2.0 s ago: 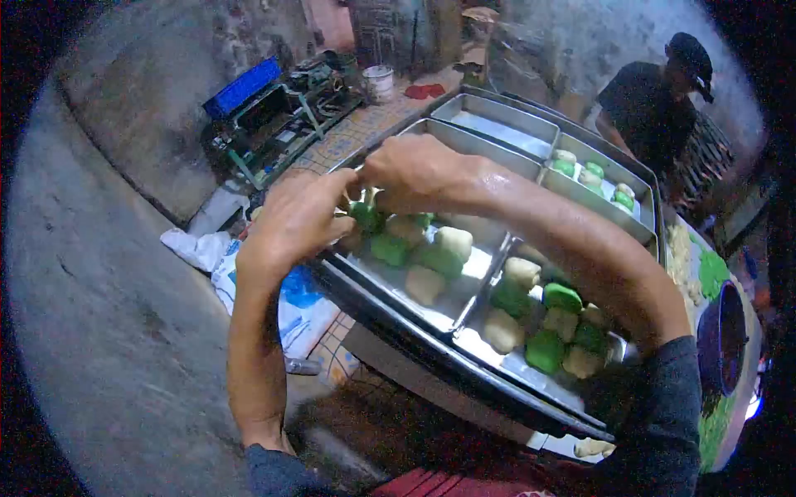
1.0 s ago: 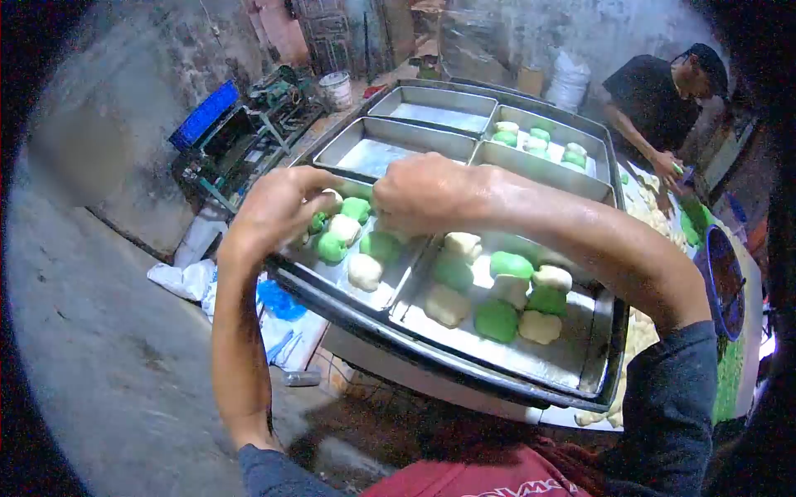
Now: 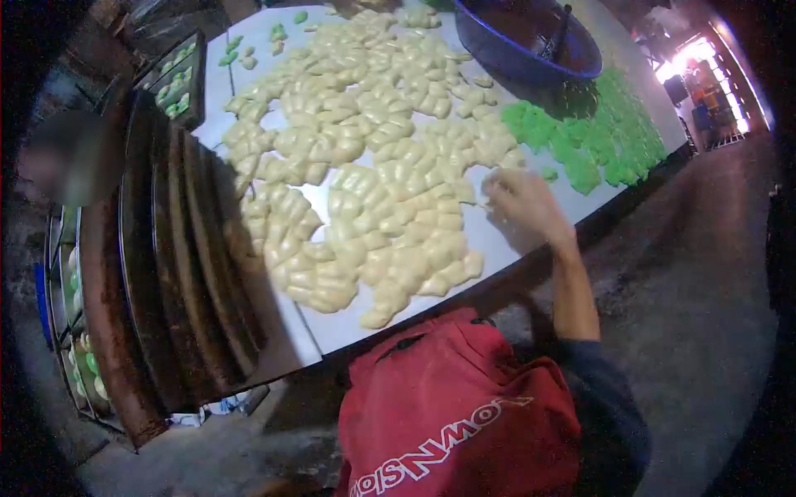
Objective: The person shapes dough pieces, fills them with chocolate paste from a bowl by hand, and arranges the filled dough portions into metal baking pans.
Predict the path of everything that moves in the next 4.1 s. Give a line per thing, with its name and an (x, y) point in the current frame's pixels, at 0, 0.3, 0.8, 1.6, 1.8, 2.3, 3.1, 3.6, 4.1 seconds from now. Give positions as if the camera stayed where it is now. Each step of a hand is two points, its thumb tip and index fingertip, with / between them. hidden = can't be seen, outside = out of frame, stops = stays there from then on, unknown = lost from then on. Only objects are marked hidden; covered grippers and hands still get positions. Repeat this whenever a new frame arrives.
cream dough piece: (479, 186) (494, 187) (502, 158) (555, 136) (538, 152) (570, 115) (498, 60) (524, 48) (401, 131)
left hand: outside (427, 283)/(415, 257) (460, 182)/(468, 152) (522, 181)/(509, 133) (541, 163)/(529, 142) (592, 119)/(558, 80) (509, 123)/(500, 117) (504, 69)/(508, 74) (402, 136)/(393, 131)
right hand: (494, 196)/(494, 192) (492, 198)/(496, 189) (508, 157)/(497, 153) (566, 141)/(555, 127) (543, 150)/(534, 143) (581, 105)/(572, 99) (500, 63)/(494, 63) (527, 29)/(519, 30) (420, 148)/(410, 117)

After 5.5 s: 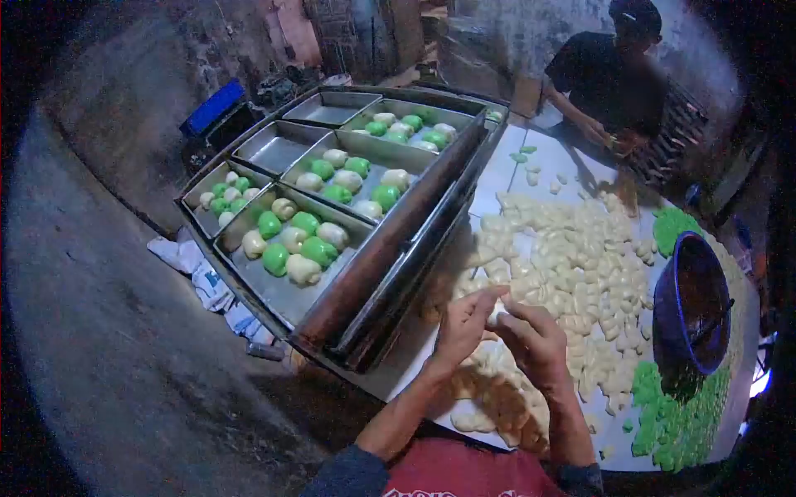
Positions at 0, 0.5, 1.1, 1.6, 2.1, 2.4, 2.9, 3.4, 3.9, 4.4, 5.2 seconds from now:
cream dough piece: (498, 312) (273, 132) (288, 165) stops
cream dough piece: hidden hidden hidden (601, 420) (605, 423) (616, 430) (618, 426) (663, 428) (650, 401) (699, 339) (701, 321)
left hand: (490, 294)/(500, 286) (479, 385)/(490, 355) (442, 392)/(452, 370) (499, 407)/(505, 389) (591, 426)/(600, 403) (607, 431)/(612, 419) (609, 436)/(626, 408) (604, 437)/(623, 414) (650, 398)/(649, 386) (678, 382)/(678, 366) (662, 367)/(658, 362)
right hand: (503, 333)/(506, 312) (285, 123)/(294, 120) (283, 131)/(293, 122) (611, 415)/(619, 406) (610, 423)/(611, 416) (622, 428)/(619, 421) (612, 429)/(613, 424) (666, 433)/(664, 419) (647, 405)/(651, 400) (705, 342)/(703, 334) (706, 310)/(701, 311)

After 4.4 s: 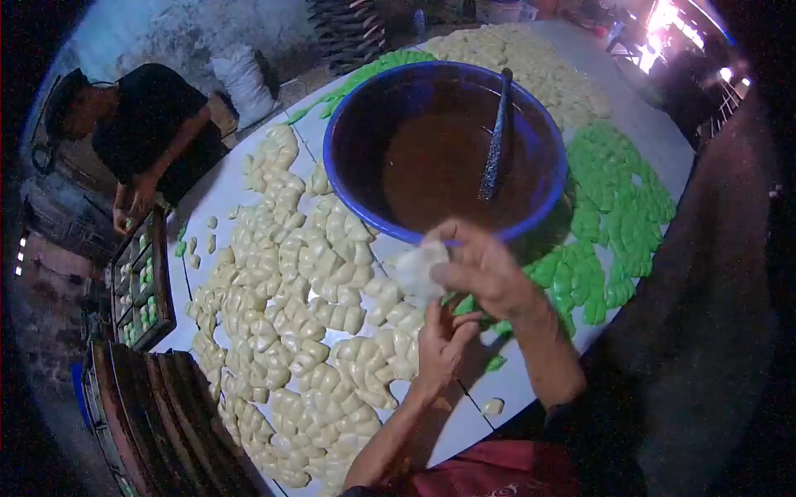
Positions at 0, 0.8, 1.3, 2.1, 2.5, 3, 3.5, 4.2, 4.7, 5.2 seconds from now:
cream dough piece: (420, 270) (421, 211) (327, 369) (244, 437) (227, 448) (105, 474) (114, 450) hidden hidden hidden
left hand: (472, 319)/(458, 287) (423, 328)/(423, 311) (315, 376)/(324, 366) (246, 445)/(241, 427) (222, 455)/(222, 442) (210, 464)/(212, 439) (286, 477)/(273, 458) (322, 480)/(324, 463) (436, 433)/(433, 409) (460, 380)/(456, 361)
right hand: (437, 262)/(426, 245) (411, 191)/(408, 197) (336, 388)/(322, 354) (248, 442)/(239, 430) (229, 447)/(222, 438) (103, 475)/(100, 466) (105, 445)/(105, 438) (477, 409)/(486, 395) (520, 376)/(527, 364) (572, 334)/(574, 331)

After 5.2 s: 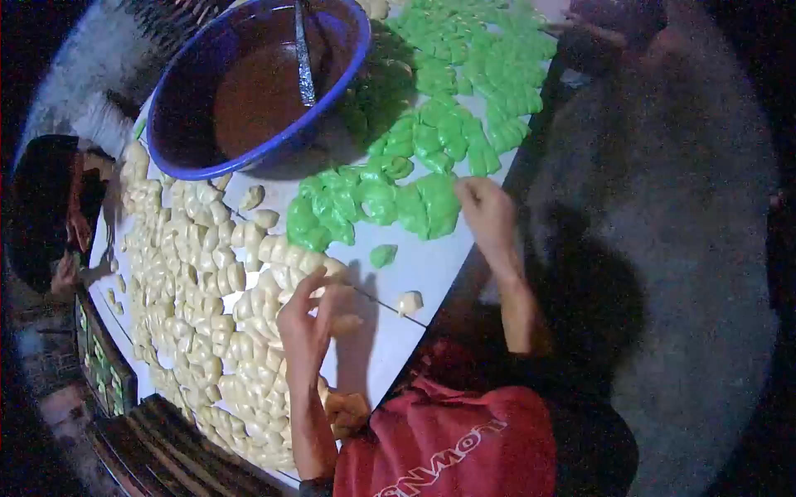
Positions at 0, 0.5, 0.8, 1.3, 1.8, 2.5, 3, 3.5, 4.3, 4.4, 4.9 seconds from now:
green dough piece: (483, 159) (483, 159) (483, 161) (546, 235) (440, 231) (404, 248) (421, 261) (397, 249) (282, 201) (234, 132) (268, 149)
left hand: (336, 288)/(327, 270) (430, 207)/(421, 192) (454, 187)/(451, 169) (471, 163)/(491, 142) (442, 233)/(435, 219) (399, 272)/(381, 221) (402, 279)/(401, 240) (403, 270)/(386, 243) (328, 198)/(308, 169) (321, 202)/(309, 180) (290, 257)/(289, 242)
right hand: (456, 190)/(459, 187) (494, 171)/(504, 166) (483, 171)/(494, 169) (566, 225)/(558, 216) (455, 226)/(446, 210) (402, 258)/(399, 245) (431, 264)/(422, 255) (405, 250)/(393, 232) (270, 170)/(262, 162) (227, 121)/(227, 120) (267, 157)/(268, 150)

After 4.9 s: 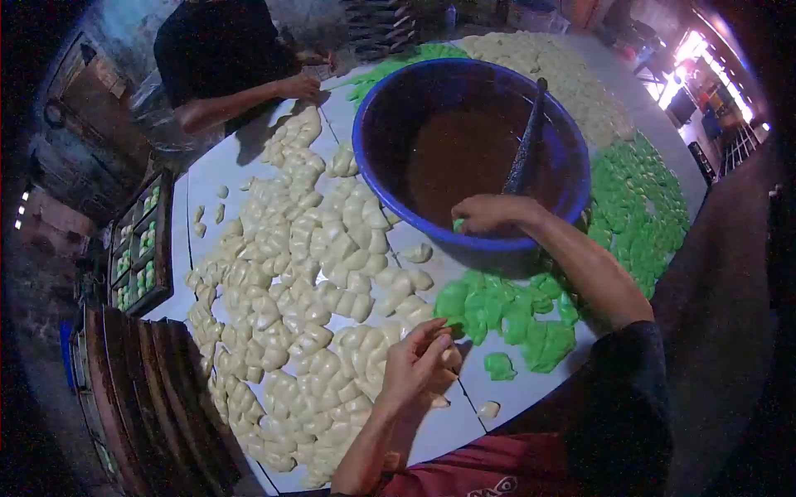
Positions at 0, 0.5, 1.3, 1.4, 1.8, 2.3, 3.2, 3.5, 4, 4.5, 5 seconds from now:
green dough piece: (460, 225) (441, 267) (334, 381) (320, 386) (300, 407) (237, 473) (76, 410) (84, 418) (100, 423) (96, 421) hidden
left hand: (445, 338)/(444, 321) (422, 300)/(443, 284) (315, 369)/(322, 353) (304, 375)/(311, 358) (292, 411)/(295, 393) (229, 475)/(226, 461) (99, 432)/(100, 426) (95, 435)/(97, 429) (99, 435)/(91, 422) (98, 430)/(89, 413) unknown
right hand: (460, 234)/(458, 225) (437, 238)/(431, 239) (336, 384)/(324, 362) (334, 404)/(313, 378) (301, 414)/(290, 404) (243, 476)/(227, 469) (71, 411)/(70, 399) (78, 418)/(77, 406) (93, 417)/(91, 408) (88, 405)/(88, 399) (243, 454)/(240, 425)

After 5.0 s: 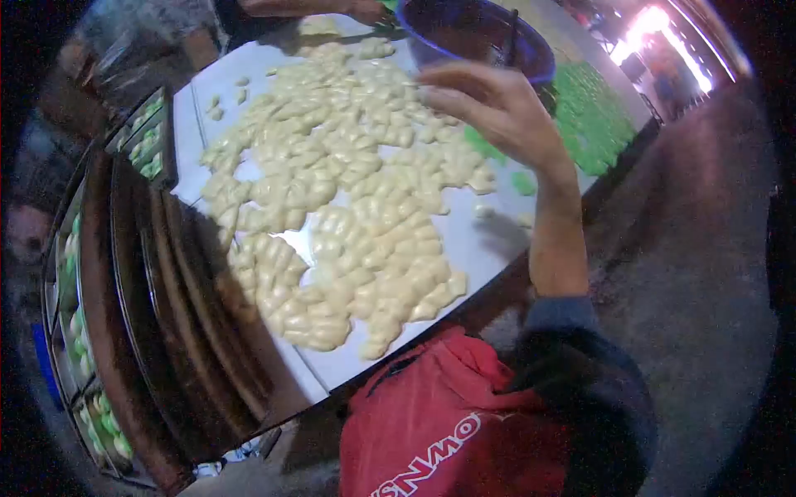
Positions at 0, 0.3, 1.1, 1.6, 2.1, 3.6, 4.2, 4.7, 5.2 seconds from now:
green dough piece: (524, 184) (524, 184) (536, 191) (533, 189) (562, 198) (465, 88) (496, 59) (460, 132) (439, 150)
left hand: (108, 462)/(73, 430) (400, 331)/(364, 283) (537, 187)/(531, 179) (536, 188)/(537, 154) (523, 194)/(532, 171) (503, 128)/(491, 124) (495, 97)/(491, 98) (448, 130)/(446, 131) (444, 129)/(434, 132)
right hand: (436, 102)/(425, 86) (545, 191)/(549, 182) (543, 187)/(541, 181) (534, 182)/(531, 177) (574, 186)/(563, 177) (476, 82)/(470, 82) (498, 36)/(492, 39) (478, 135)/(470, 106) (464, 153)/(449, 136)

